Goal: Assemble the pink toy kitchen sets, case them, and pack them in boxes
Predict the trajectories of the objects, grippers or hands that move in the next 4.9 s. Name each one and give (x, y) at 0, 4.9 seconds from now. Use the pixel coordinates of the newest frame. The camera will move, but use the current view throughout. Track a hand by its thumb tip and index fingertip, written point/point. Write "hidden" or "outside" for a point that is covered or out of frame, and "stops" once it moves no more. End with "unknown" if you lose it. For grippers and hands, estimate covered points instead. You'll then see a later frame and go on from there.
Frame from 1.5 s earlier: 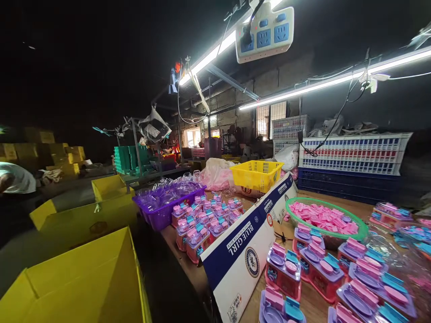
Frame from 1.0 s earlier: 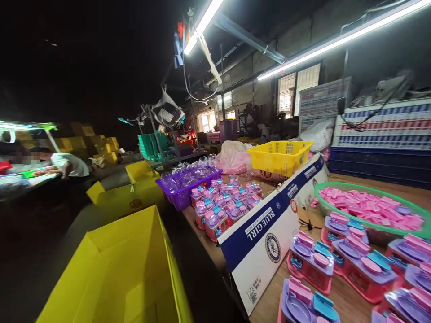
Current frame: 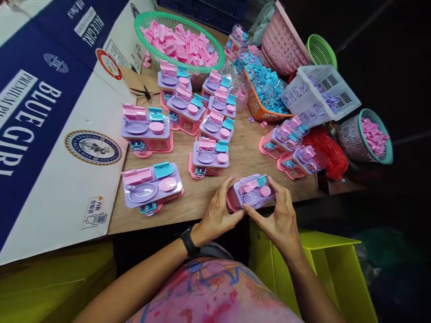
pink and purple toy kitchen set: (251, 193) (247, 203)
clear plastic cover: (254, 191) (249, 203)
right hand: (248, 204)/(268, 178) (246, 179)/(242, 186)

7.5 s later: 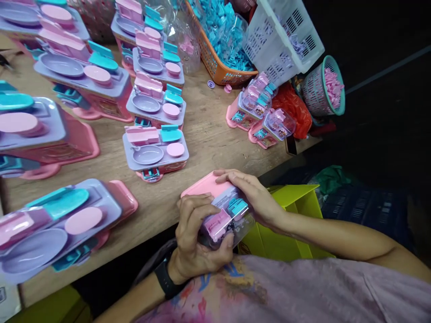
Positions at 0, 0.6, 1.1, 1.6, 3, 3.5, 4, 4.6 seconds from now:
pink and purple toy kitchen set: (221, 213) (218, 208) (220, 208) (209, 198) (215, 90) stops
pink and purple toy kitchen set: (156, 151) (156, 151) (156, 151) (156, 151) hidden hidden (198, 192) (198, 191)
clear plastic cover: (226, 217) (223, 212) (223, 211) (211, 197) (218, 83) stops
clear plastic cover: hidden hidden hidden hidden hidden hidden (205, 116) (245, 145)
left hand: (228, 231)/(219, 211) (224, 218)/(219, 209) (228, 219)/(222, 212) (195, 181)/(196, 182) unknown
right hand: (227, 174)/(216, 185) (229, 173)/(221, 189) (223, 174)/(219, 190) (222, 239)/(203, 190) unknown

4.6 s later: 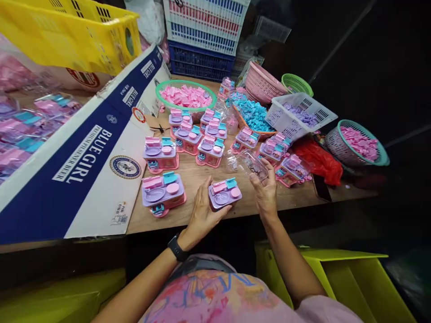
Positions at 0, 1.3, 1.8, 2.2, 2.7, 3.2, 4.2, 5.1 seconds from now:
pink and purple toy kitchen set: (224, 194) (237, 200) (236, 203) (239, 208) (242, 211) (243, 215) (274, 171) (274, 171)
pink and purple toy kitchen set: (211, 151) (211, 151) (211, 151) (211, 151) (211, 151) (211, 151) (212, 148) (230, 186)
clear plastic cover: (255, 166) (241, 198) (242, 202) (243, 208) (245, 211) (245, 214) (278, 167) (278, 167)
clear plastic cover: (232, 162) (232, 162) (232, 162) (232, 162) (232, 162) (232, 162) (233, 162) (233, 179)
left hand: (227, 205)/(212, 178) (233, 209)/(213, 184) (218, 211)/(216, 189) (225, 199)/(215, 187) (227, 199)/(217, 187) (223, 195)/(217, 192) (219, 157)/(203, 142) (231, 201)/(219, 178)
right hand: (250, 172)/(260, 157) (220, 203)/(230, 175) (218, 205)/(224, 175) (228, 187)/(232, 177) (224, 179)/(226, 189) (224, 182)/(228, 190) (238, 163)/(238, 157) (239, 168)/(239, 177)

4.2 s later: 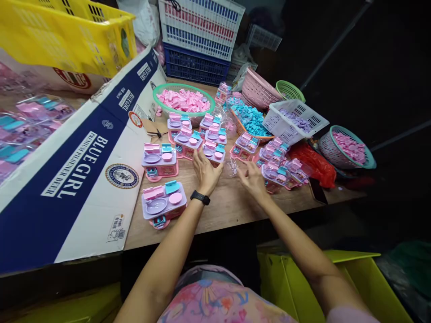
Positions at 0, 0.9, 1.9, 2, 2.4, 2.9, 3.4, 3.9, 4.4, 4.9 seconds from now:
pink and purple toy kitchen set: (213, 153) (233, 193) (236, 202) (237, 202) (236, 202) (237, 203) (239, 206) (238, 208) stops
clear plastic cover: (234, 167) (236, 185) (239, 201) (239, 201) (239, 200) (241, 203) (242, 206) (241, 207) (242, 211) (241, 211)
left hand: (221, 163)/(204, 147) (236, 208)/(223, 185) (236, 216)/(220, 192) (236, 216)/(221, 192) (230, 215)/(219, 190) (234, 193)/(225, 188) (232, 195)/(227, 191) (230, 193)/(225, 193) stops
right hand: (240, 169)/(240, 162) (244, 176)/(243, 184) (235, 211)/(235, 179) (235, 211)/(234, 178) (236, 210)/(233, 178) (237, 177)/(234, 181) (234, 183)/(233, 188) (235, 183)/(234, 188) (234, 188)/(233, 190) (234, 186)/(232, 191)

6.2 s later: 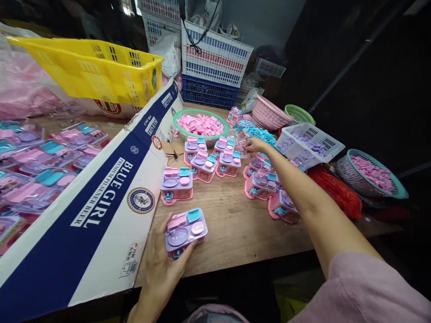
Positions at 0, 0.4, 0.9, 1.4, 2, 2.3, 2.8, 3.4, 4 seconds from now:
pink and purple toy kitchen set: (185, 231) (224, 230) (232, 224) (233, 228) (234, 237) (235, 239) (235, 239) (233, 240) (235, 244)
clear plastic cover: (241, 144) (235, 181) (257, 209) (252, 246) (236, 237) (235, 236) (236, 236) (234, 236) (236, 242)
left hand: (194, 237)/(170, 213) (227, 239)/(214, 217) (250, 243)/(221, 207) (254, 262)/(246, 243) (235, 254)/(214, 224) (234, 255)/(217, 226) (234, 256)/(218, 226) (226, 258)/(219, 226) (235, 241)/(224, 228)
right hand: (241, 146)/(243, 148) (244, 178)/(241, 175) (268, 223)/(263, 213) (245, 269)/(254, 218) (237, 250)/(241, 213) (237, 255)/(241, 217) (238, 256)/(240, 219) (236, 255)/(238, 218) (237, 204)/(232, 216)

